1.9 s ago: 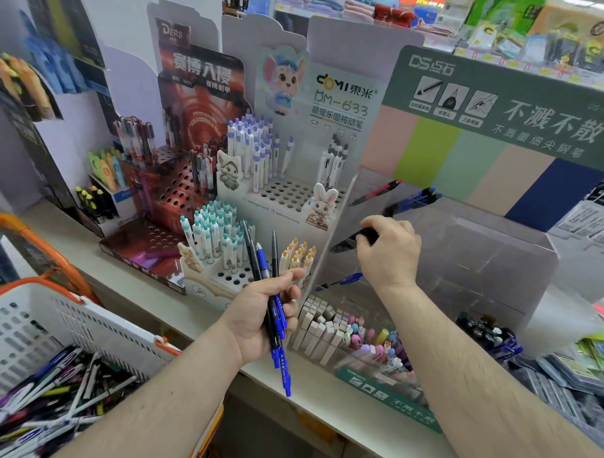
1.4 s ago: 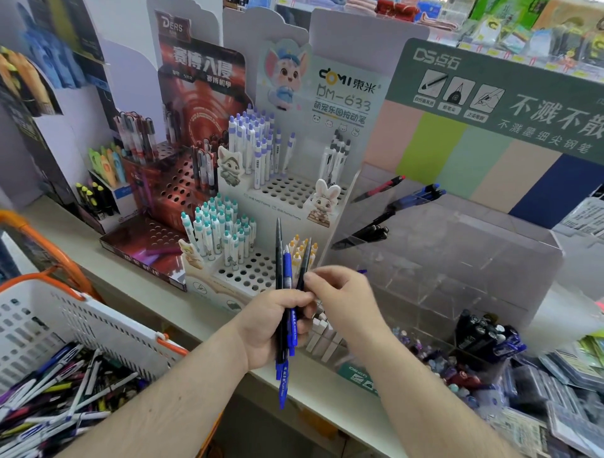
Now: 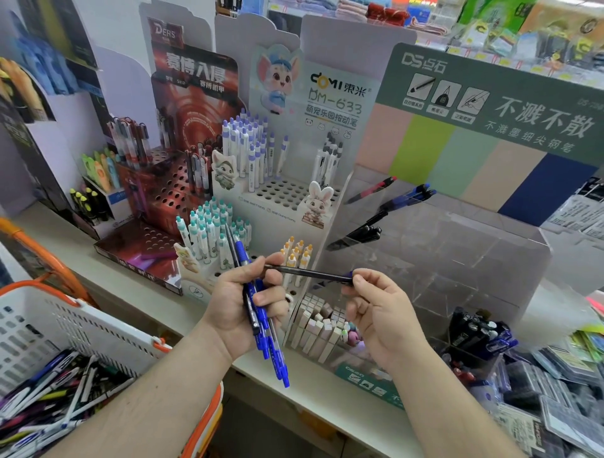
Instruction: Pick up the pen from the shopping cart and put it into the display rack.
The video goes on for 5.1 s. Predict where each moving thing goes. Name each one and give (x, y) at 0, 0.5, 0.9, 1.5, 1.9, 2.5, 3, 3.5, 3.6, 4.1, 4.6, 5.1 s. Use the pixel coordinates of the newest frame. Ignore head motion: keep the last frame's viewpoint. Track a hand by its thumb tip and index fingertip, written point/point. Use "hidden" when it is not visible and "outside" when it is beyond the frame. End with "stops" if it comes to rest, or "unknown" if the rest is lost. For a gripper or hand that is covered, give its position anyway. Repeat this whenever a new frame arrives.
bunch of blue and black pens: (255, 304) (261, 300) (268, 305) (279, 316) (272, 317) (254, 311) (255, 316) (253, 314) (254, 317) (259, 323) (263, 326) (281, 329)
black pen: (310, 274) (402, 217) (354, 228) hidden hidden hidden hidden hidden hidden hidden hidden hidden
blue pen with clear barrel: hidden hidden hidden (291, 287) (319, 289) (301, 293) (325, 276) (343, 277) (338, 279) stops
left hand: (273, 262)/(287, 260) (288, 272)/(302, 263) (295, 281)/(310, 272) (314, 307)/(318, 303) (299, 289)/(316, 302) (277, 274)/(291, 276) (282, 275)/(292, 270) (281, 289)/(289, 283) (283, 291)/(291, 285) (289, 301)/(300, 295) (295, 303)/(304, 300) (303, 327)/(320, 318)
right hand: (353, 280)/(348, 275) (440, 211)/(453, 210) (364, 218)/(368, 212) (291, 264)/(290, 273) (330, 259)/(318, 274) (300, 290)/(295, 293) (360, 272)/(361, 269) (360, 265)/(362, 268) (348, 270)/(352, 271) (346, 278)/(347, 278) (343, 272)/(352, 261) (284, 309)/(287, 315)

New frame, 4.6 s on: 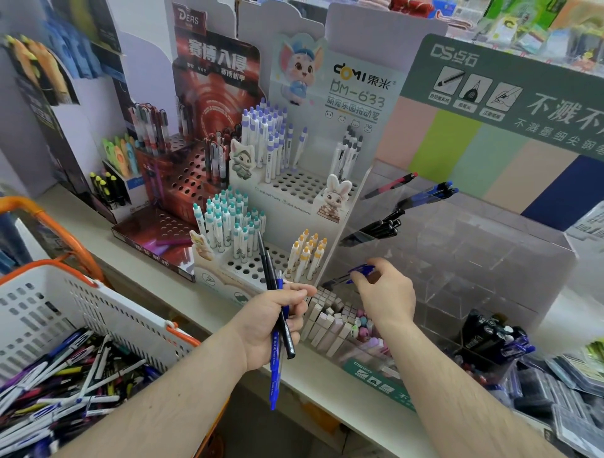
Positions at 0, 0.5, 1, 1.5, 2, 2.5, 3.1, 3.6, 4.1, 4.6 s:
bunch of blue and black pens: (277, 316) (294, 320) (274, 301) (258, 307) (259, 304) (263, 298) (271, 298) (295, 285) (282, 296) (264, 318)
black pen: hidden (304, 313) (339, 308) (308, 285) (318, 274) (343, 260) (375, 220) hidden hidden hidden
black pen: hidden hidden (277, 255) (239, 264) (237, 261) (241, 251) (261, 258) (295, 263) (344, 275) (320, 291)
left hand: (309, 296)/(319, 293) (316, 319)/(333, 311) (310, 283)/(318, 290) (282, 260)/(291, 263) (275, 258)/(292, 255) (284, 260)/(303, 255) (301, 284)/(319, 279) (307, 306)/(321, 309) (312, 316)/(309, 311) (287, 263)/(300, 276)
right hand: (357, 268)/(367, 257) (298, 301)/(301, 306) (339, 285)/(321, 288) (335, 299)/(325, 311) (359, 284)/(351, 276) (392, 259)/(390, 249) (393, 211)/(395, 199) (328, 253)/(327, 255) (336, 253)/(333, 267) (319, 297)/(312, 289)

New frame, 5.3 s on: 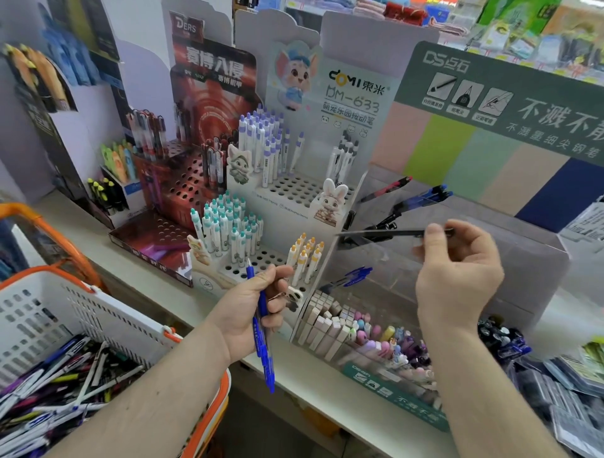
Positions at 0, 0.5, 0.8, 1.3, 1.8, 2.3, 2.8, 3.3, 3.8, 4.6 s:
bunch of blue and black pens: (261, 326) (260, 321) (260, 320) (263, 305) hidden hidden hidden hidden hidden hidden
black pen: (396, 232) (370, 227) (354, 226) (351, 230) hidden hidden hidden hidden hidden hidden
blue pen with clear barrel: hidden hidden hidden (277, 327) (316, 283) (331, 288) (368, 265) (344, 280) (346, 279) hidden
blue pen with clear barrel: hidden hidden hidden hidden (253, 311) (260, 315) (257, 323) (260, 321) (270, 321) (302, 290)
left hand: (277, 268)/(295, 273) (276, 264)/(291, 272) (272, 261)/(288, 269) (257, 251)/(277, 260) (262, 265)/(284, 274) (281, 278)/(293, 281) (281, 286)/(291, 292) (282, 286)/(292, 293) (290, 285)/(301, 292) (267, 268)/(294, 272)
right hand: (435, 224)/(442, 222) (381, 211)/(384, 205) (368, 222)/(372, 212) (282, 326)/(272, 334) (326, 292)/(331, 287) (354, 289)/(363, 280) (390, 260)/(390, 253) (357, 272)/(352, 269) (362, 268)/(373, 258) (332, 305)/(332, 300)

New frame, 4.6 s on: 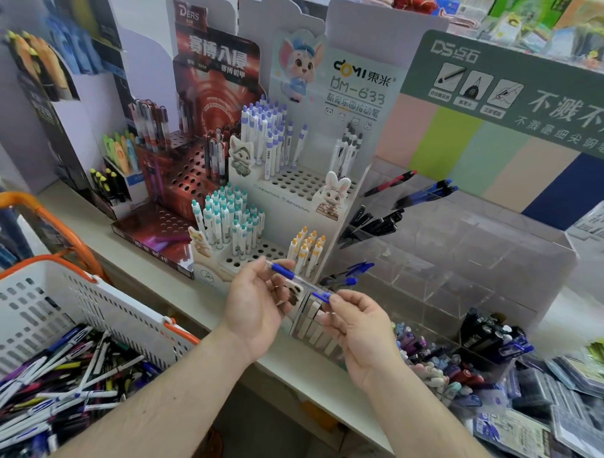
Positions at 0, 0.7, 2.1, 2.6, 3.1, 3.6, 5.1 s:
blue pen with clear barrel: (302, 283) (368, 256) hidden hidden hidden hidden hidden
left hand: (267, 260)/(294, 265) (280, 275)/(291, 266) (109, 364)/(125, 350) (86, 447)/(88, 435) (109, 445)/(79, 373) (118, 449)/(97, 408) outside/(131, 414)
right hand: (331, 299)/(332, 294) (392, 251)/(389, 241) (156, 336)/(152, 333) (132, 382)/(124, 341) (133, 383)/(128, 337) (132, 390)/(134, 343) (121, 381)/(136, 339)

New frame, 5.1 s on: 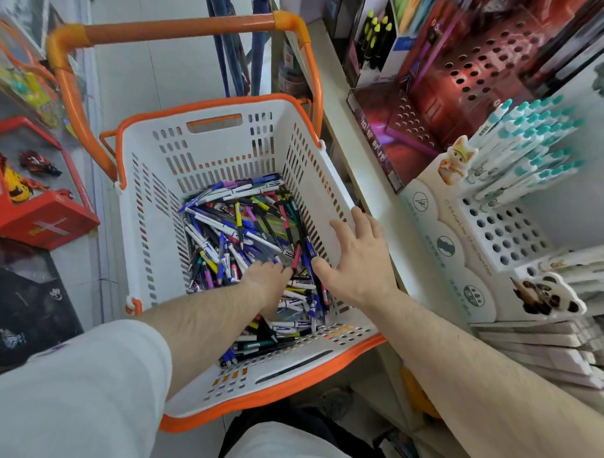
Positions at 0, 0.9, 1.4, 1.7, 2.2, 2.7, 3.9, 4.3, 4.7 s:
bunch of mostly white pens: hidden (264, 226) (249, 247) (261, 234) (256, 220) (278, 218) (411, 225) outside outside
white pen with blue trim: hidden hidden hidden hidden hidden hidden (527, 261) outside outside
left hand: (275, 312)/(286, 269) (276, 240)/(262, 205) (259, 228)/(263, 228) (272, 214)/(274, 209) (297, 206)/(275, 199) (307, 226)/(307, 210) (446, 247)/(438, 234) outside outside
right hand: (316, 254)/(333, 222) (323, 240)/(335, 213) (286, 265)/(292, 265) (312, 257)/(294, 283) (318, 246)/(299, 260) (297, 266)/(271, 257) (600, 238)/(574, 227) outside outside

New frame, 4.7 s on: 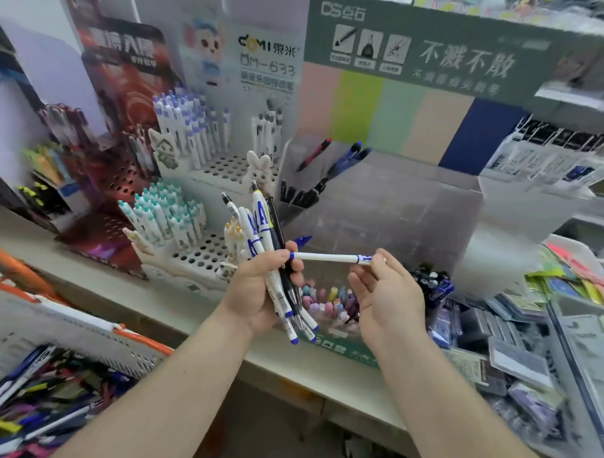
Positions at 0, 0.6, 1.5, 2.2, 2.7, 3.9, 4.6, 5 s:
bunch of mostly white pens: (270, 263) (302, 259) (308, 244) (305, 249) (292, 244) (286, 231) (298, 245) (305, 249)
white pen with blue trim: (335, 258) (415, 208) hidden hidden (368, 222) (368, 222) hidden hidden
white pen with blue trim: hidden hidden (325, 226) (346, 227) (373, 212) (404, 204) (368, 225) hidden
left hand: (295, 257)/(298, 250) (326, 259)/(329, 251) (331, 262)/(329, 247) (334, 275)/(328, 254) (321, 252)/(324, 238) (312, 231)/(318, 219) (324, 257)/(325, 244) (333, 265)/(332, 249)
right hand: (372, 256)/(370, 248) (443, 199)/(450, 188) (348, 203)/(355, 201) (355, 193)/(362, 197) (411, 181)/(423, 184) (436, 192)/(446, 187) (377, 212)/(385, 202) (333, 209)/(336, 214)

